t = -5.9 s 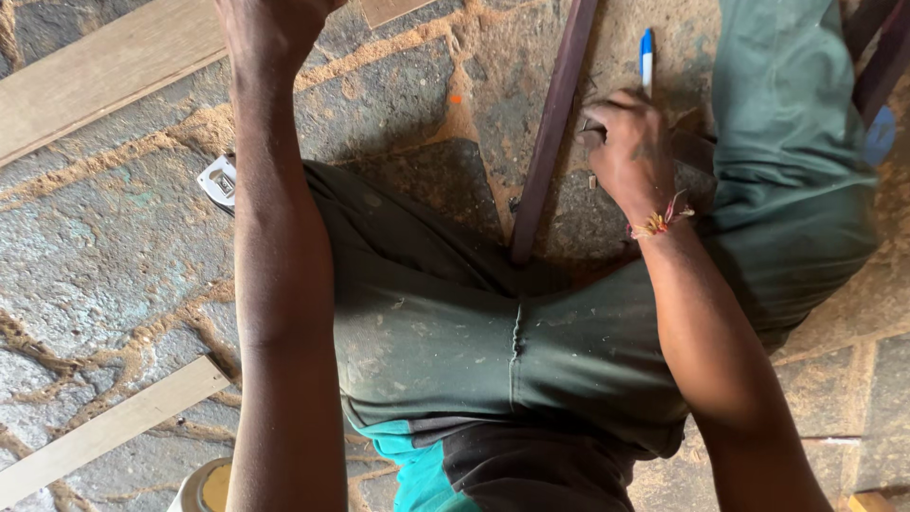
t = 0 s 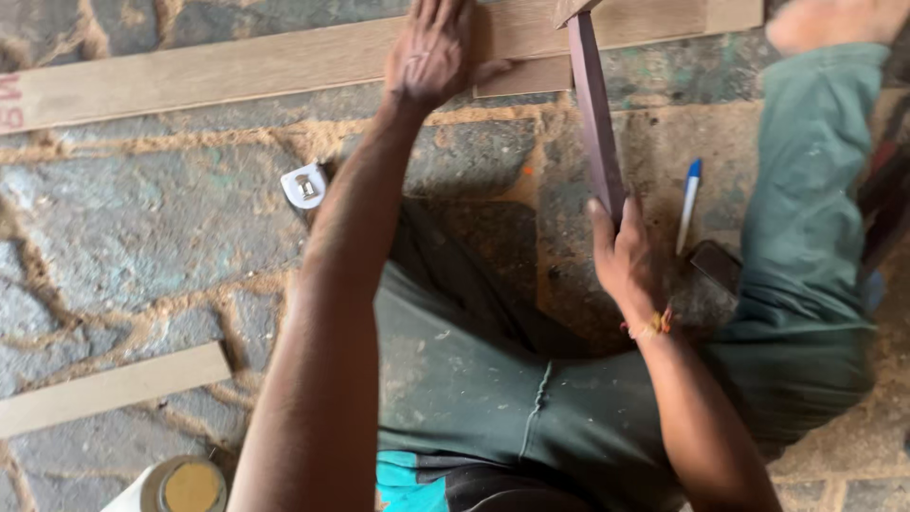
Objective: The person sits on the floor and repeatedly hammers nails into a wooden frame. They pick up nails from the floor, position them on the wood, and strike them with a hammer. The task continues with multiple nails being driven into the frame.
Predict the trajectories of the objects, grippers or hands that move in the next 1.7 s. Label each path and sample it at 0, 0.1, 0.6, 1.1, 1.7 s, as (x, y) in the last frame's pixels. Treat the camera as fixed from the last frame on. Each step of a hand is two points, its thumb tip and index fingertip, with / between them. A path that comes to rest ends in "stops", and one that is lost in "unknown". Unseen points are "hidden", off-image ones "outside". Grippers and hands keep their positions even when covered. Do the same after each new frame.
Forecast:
hammer with dark reddish handle: (599, 142) (606, 142) (621, 181) (604, 192) (569, 189)
large plywood frame with red lettering: (370, 54) (365, 51) (393, 41) outside outside
left hand: (501, 62)/outside (504, 61)/outside (529, 47)/outside outside (847, 333)/(903, 336)
right hand: (595, 200)/(623, 197) (598, 214)/(617, 218) (612, 231)/(603, 250) (601, 235)/(588, 239) (555, 261)/(581, 238)

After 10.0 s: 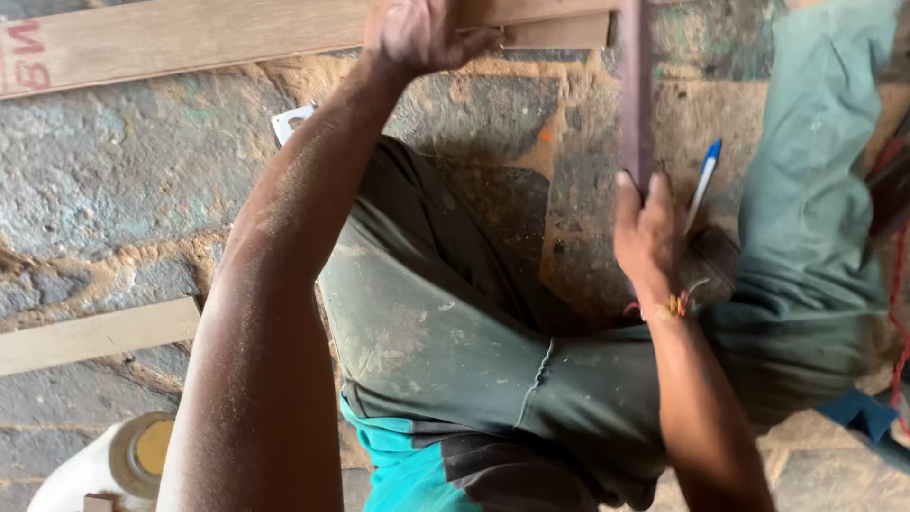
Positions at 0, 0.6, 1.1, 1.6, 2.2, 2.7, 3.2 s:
hammer with dark reddish handle: (637, 114) (640, 194) (618, 220) (622, 228) (617, 227) (606, 218) (606, 218)
large plywood frame with red lettering: hidden outside outside outside outside outside (395, 17)
right hand: (622, 174)/(640, 184) (643, 247)/(615, 269) (620, 260)/(594, 278) (617, 287)/(611, 277) (642, 275)/(628, 268) (684, 173)/(688, 168) (675, 174)/(681, 174)

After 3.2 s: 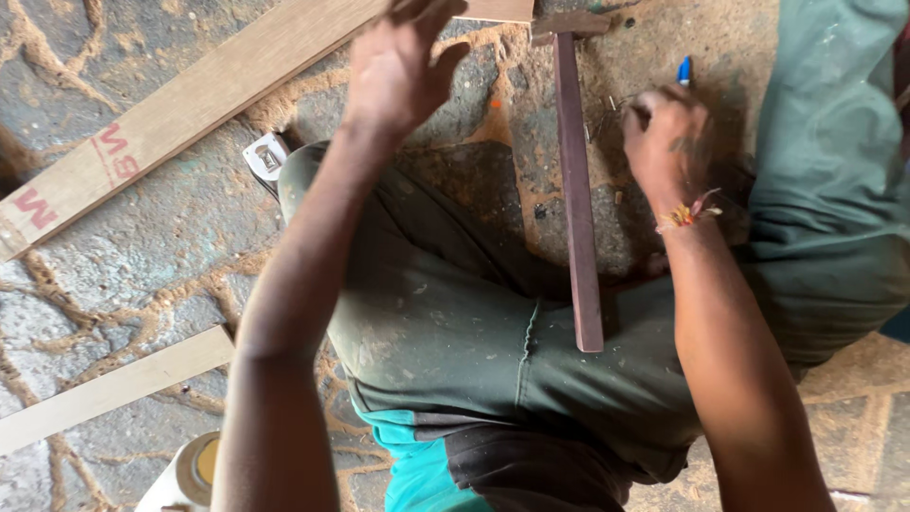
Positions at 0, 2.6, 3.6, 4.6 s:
hammer with dark reddish handle: (574, 171) (542, 55) stops
right hand: (634, 112)/(640, 110) (548, 135)/(571, 127) (542, 119)/(564, 116) (538, 118)/(564, 119)

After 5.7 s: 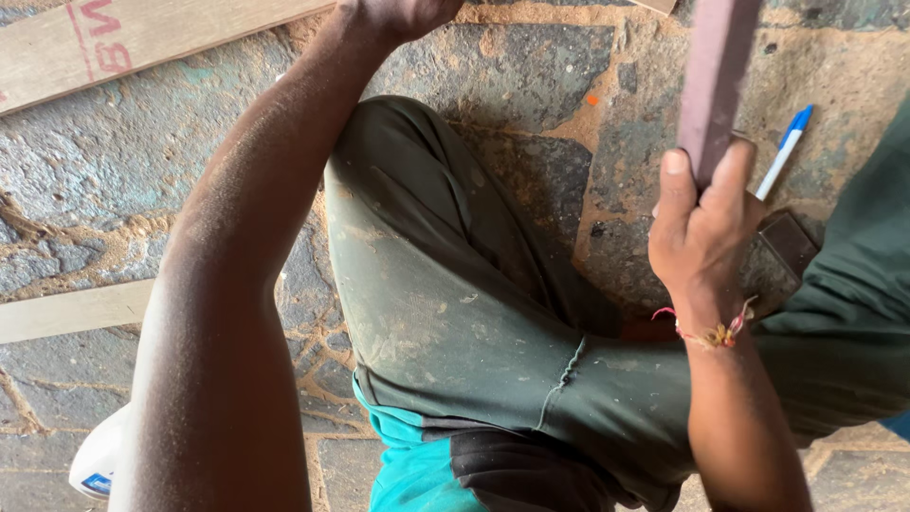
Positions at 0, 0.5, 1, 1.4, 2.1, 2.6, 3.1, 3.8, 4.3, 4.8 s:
hammer with dark reddish handle: (719, 64) (692, 51) (657, 41) (654, 58) (649, 92) (593, 202) stops
large plywood frame with red lettering: hidden hidden outside outside (327, 13) outside outside outside outside outside
right hand: (671, 158)/(689, 163) (654, 140)/(676, 141) (648, 142)/(670, 153) (641, 152)/(670, 157) (632, 168)/(650, 180) (675, 153)/(710, 117) outside unknown

